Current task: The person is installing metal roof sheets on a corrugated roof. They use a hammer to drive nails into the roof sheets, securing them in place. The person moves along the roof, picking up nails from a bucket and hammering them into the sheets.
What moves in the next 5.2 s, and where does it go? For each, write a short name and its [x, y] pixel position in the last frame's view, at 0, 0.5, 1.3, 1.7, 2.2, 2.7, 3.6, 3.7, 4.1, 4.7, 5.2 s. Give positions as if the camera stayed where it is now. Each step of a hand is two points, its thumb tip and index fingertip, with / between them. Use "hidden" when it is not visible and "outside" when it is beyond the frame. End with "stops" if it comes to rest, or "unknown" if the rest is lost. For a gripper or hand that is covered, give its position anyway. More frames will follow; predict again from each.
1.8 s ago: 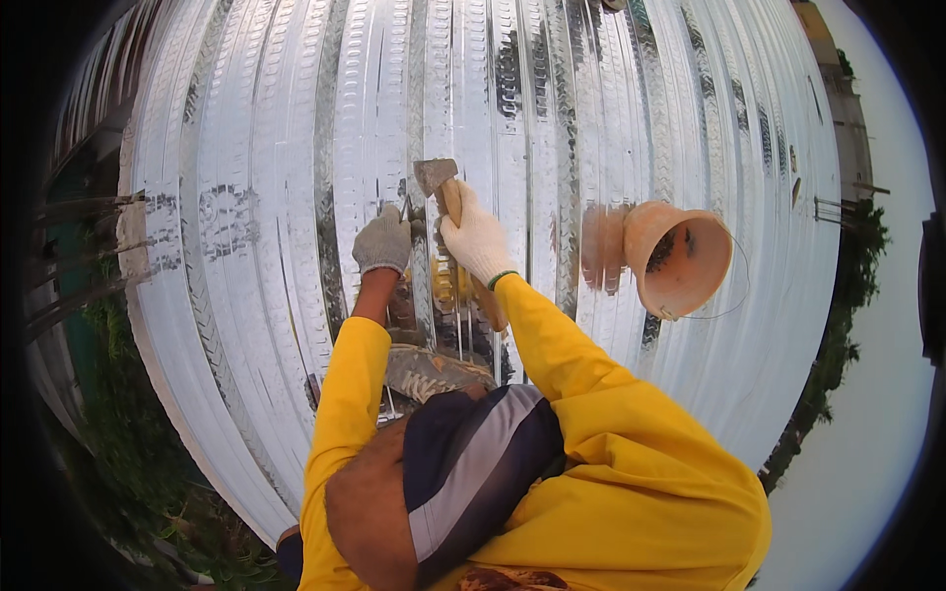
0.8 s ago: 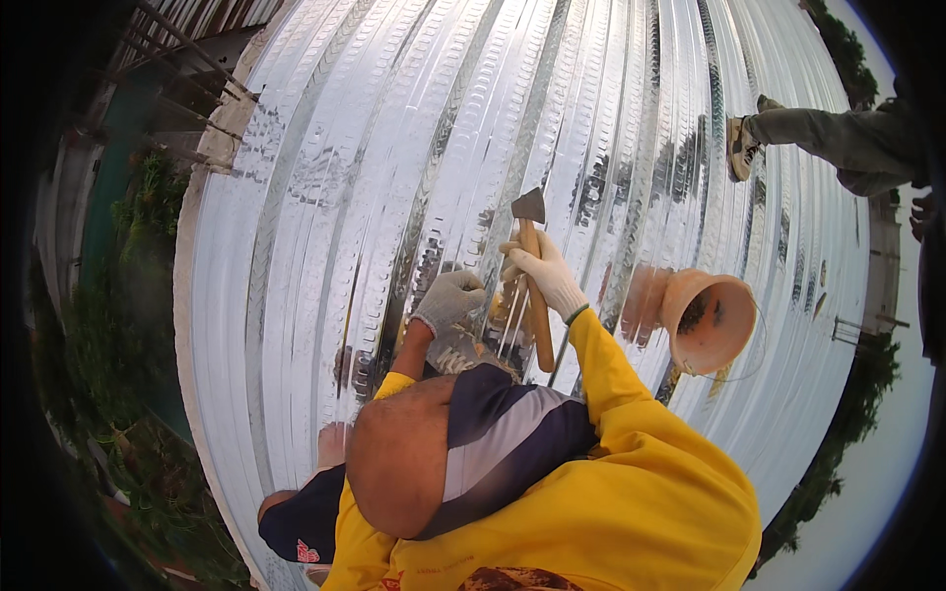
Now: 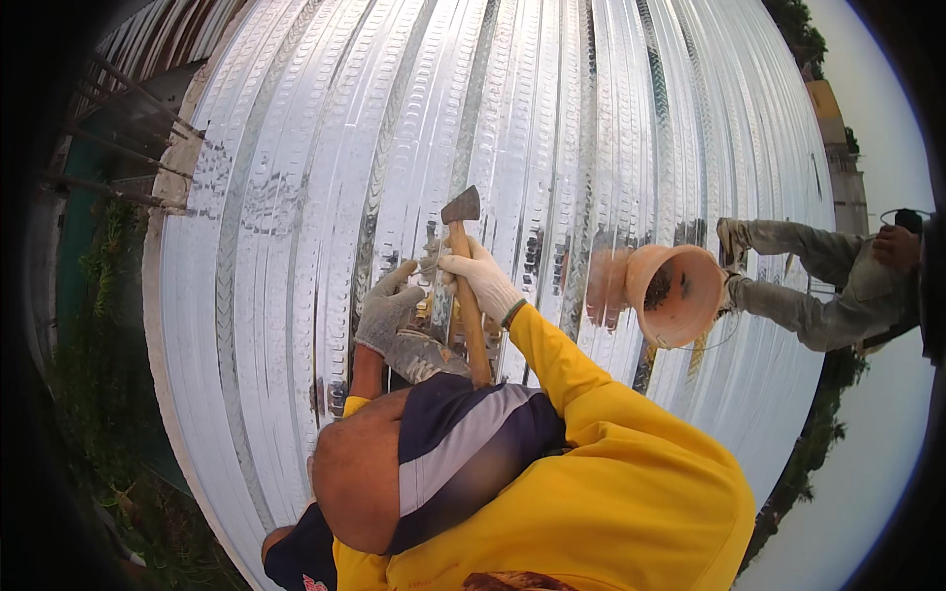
wooden-handled hatchet: [463, 262] [446, 266] [402, 211] [458, 189] [584, 268] [573, 286] [573, 290] [570, 288] [582, 289] [590, 280] [560, 215]
metal nail: hidden hidden hidden hidden hidden hidden [286, 217] [279, 228] [296, 254] hidden hidden
left hand: [417, 289]/[413, 269] [367, 258]/[378, 262] [340, 281]/[348, 284] [342, 272]/[350, 279] [338, 271]/[344, 275] [275, 257]/[282, 265] [275, 236]/[254, 243] [270, 246]/[253, 254] [292, 266]/[278, 279] [297, 236]/[290, 246] [273, 222]/[278, 221]
right hand: [442, 259]/[444, 246] [430, 269]/[440, 254] [392, 189]/[398, 209] [439, 184]/[449, 187] [578, 279]/[591, 271] [570, 295]/[590, 269] [571, 303]/[587, 273] [569, 301]/[585, 271] [580, 299]/[595, 271] [584, 293]/[603, 274] [548, 232]/[547, 225]

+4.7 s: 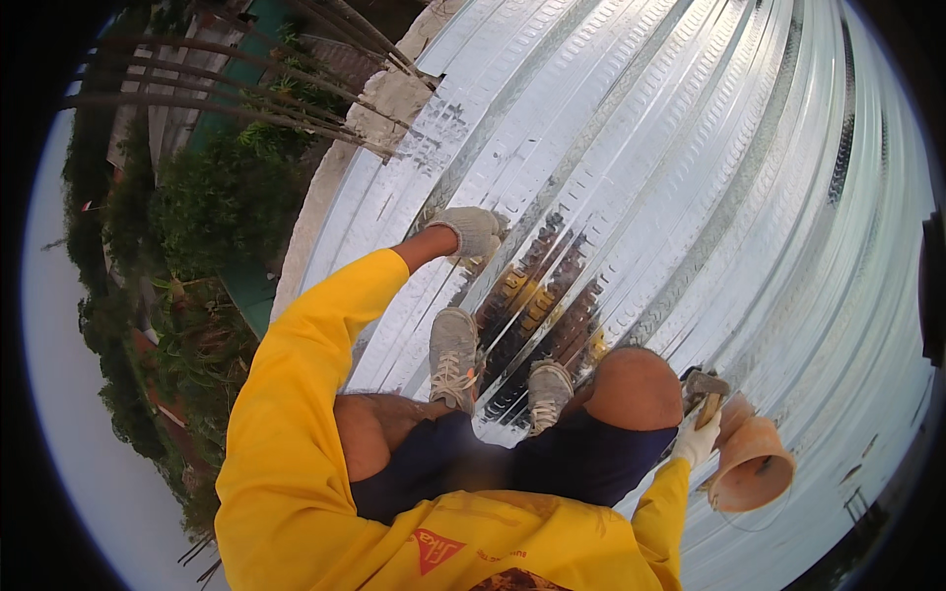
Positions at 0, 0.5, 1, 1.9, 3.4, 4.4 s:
wooden-handled hatchet: [708, 409] [727, 381] [629, 293] [644, 372] [664, 301] [683, 293]
left hand: [498, 243]/[485, 243] [477, 208]/[481, 206] [537, 193]/[541, 196] [641, 228]/[641, 225] [651, 245]/[649, 237] [650, 244]/[648, 238]
right hand: [697, 417]/[720, 411] [709, 394]/[713, 376] [612, 313]/[645, 291] [623, 396]/[641, 374] [644, 325]/[660, 312] [651, 317]/[666, 309]

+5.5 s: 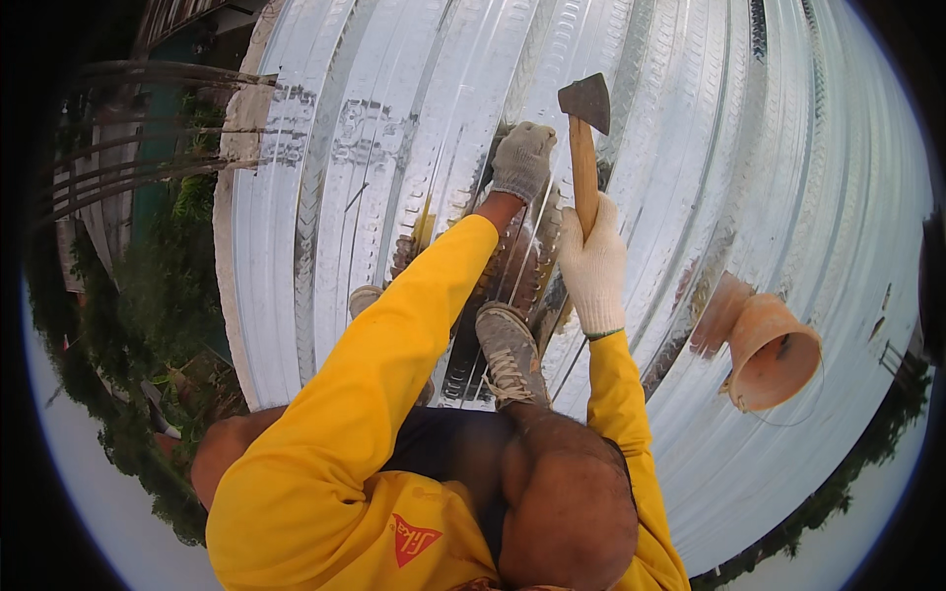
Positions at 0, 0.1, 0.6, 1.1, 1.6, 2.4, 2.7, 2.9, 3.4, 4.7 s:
wooden-handled hatchet: [584, 170] [603, 171] [597, 178] [600, 181] [597, 179] [672, 122] [573, 182] [696, 127] [718, 166] [634, 136]
left hand: [555, 139]/[552, 134] [553, 140]/[550, 135] [532, 147]/[530, 132] [491, 141]/[464, 112] [492, 137]/[466, 110] [486, 137]/[459, 110] [495, 132]/[468, 103] [488, 138]/[462, 110] stops
right hand: [570, 213]/[588, 200] [573, 211]/[590, 199] [573, 213]/[591, 201] [576, 217]/[601, 202] [576, 216]/[599, 200] [598, 183]/[623, 173] [558, 218]/[576, 211] [585, 189]/[609, 180] [598, 194]/[622, 190] [581, 198]/[600, 190]

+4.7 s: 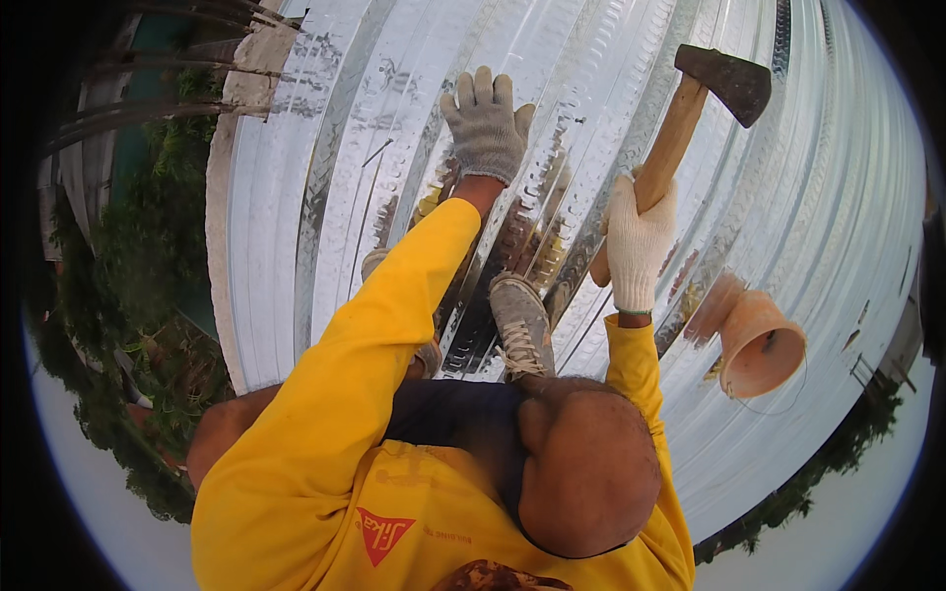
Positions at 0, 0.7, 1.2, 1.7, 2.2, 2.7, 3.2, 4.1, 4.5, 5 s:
wooden-handled hatchet: [677, 133] [628, 171] [600, 169] [596, 168] [635, 201] [649, 329] [653, 354] [651, 345] stops
orange bucket of nails: [761, 346] [761, 346] [761, 346] [761, 346] [761, 346] [761, 346] [761, 346] [760, 360] [793, 337] [706, 108]
left hand: [531, 111]/[507, 82] [536, 110]/[513, 80] [537, 111]/[514, 82] [533, 110]/[510, 82] [524, 107]/[503, 77] [380, 139]/[366, 131] [340, 107]/[335, 95] [740, 348]/[720, 326] [762, 297]/[747, 296] [628, 86]/[608, 97]
right hand: [622, 182]/[636, 176] [603, 203]/[612, 198] [580, 215]/[585, 212] [573, 214]/[580, 209] [595, 246]/[603, 239] [631, 351]/[645, 347] [640, 371]/[658, 368] [638, 361]/[655, 363] [637, 356]/[654, 357] [639, 353]/[655, 359]

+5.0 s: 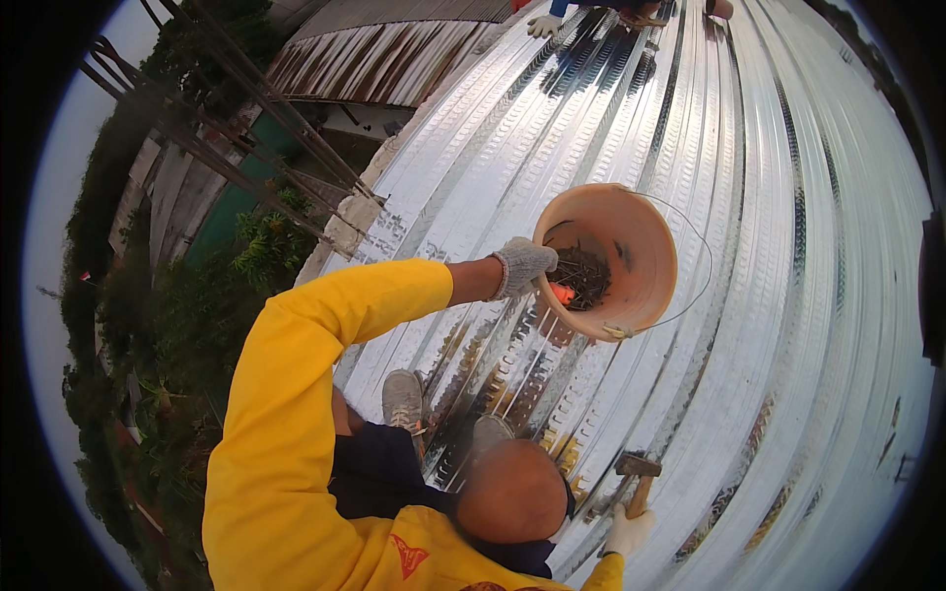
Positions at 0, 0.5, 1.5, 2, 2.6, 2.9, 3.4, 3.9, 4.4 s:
wooden-handled hatchet: [639, 495] [646, 468] [666, 333] [663, 340] [660, 348] [651, 356] [643, 355] [721, 253] outside
orange bucket of nails: [605, 262] [632, 174] [549, 96] stops
metal nail: hidden hidden hidden [484, 18] hidden hidden hidden [460, 65] hidden
left hand: [558, 261]/[549, 271] [607, 184]/[604, 195] [353, 286]/[361, 287] [460, 61]/[476, 62] [353, 15]/[354, 16] [357, 32]/[358, 37] [448, 68]/[450, 69] [470, 82]/[470, 83] [481, 99]/[483, 95]
right hand: [619, 506]/[637, 512] [620, 475]/[636, 476] [636, 328]/[640, 337] [631, 340]/[633, 352] [624, 342]/[625, 358] [615, 343]/[622, 358] [616, 343]/[625, 349] [741, 232]/[729, 243] outside

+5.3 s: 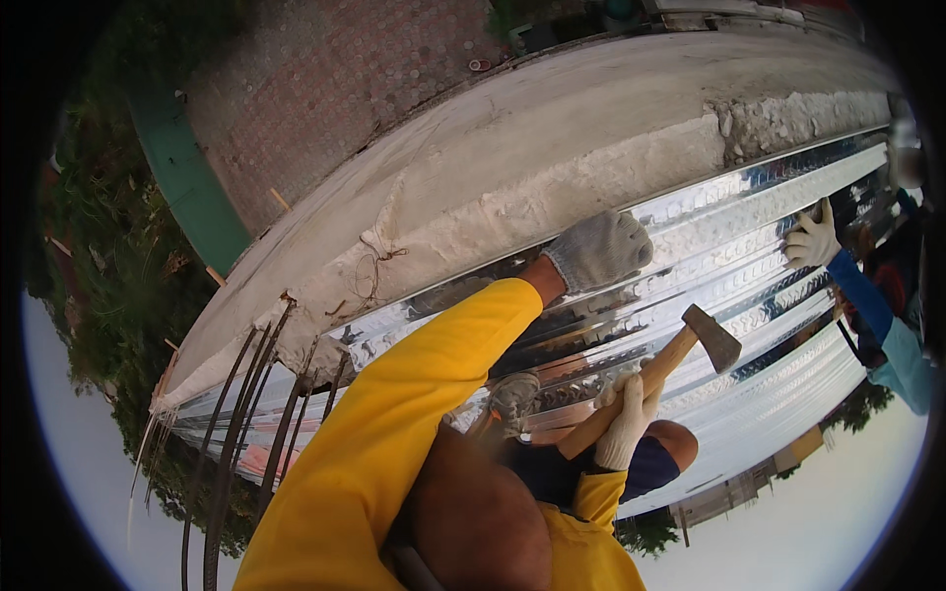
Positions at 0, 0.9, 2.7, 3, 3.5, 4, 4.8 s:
wooden-handled hatchet: [664, 363] [658, 302] [655, 293] [651, 286] [649, 286] [663, 255] [681, 283]
left hand: [634, 258]/[628, 251] [663, 210]/[668, 198] [673, 186]/[686, 185] [663, 191]/[681, 194] [663, 191]/[681, 194] [670, 189]/[684, 192] [667, 181]/[675, 180]
right hand: [635, 376]/[642, 367] [631, 304]/[636, 293] [625, 307]/[632, 292] [618, 300]/[624, 291] [615, 298]/[621, 290] [632, 272]/[635, 267] [650, 297]/[660, 291]

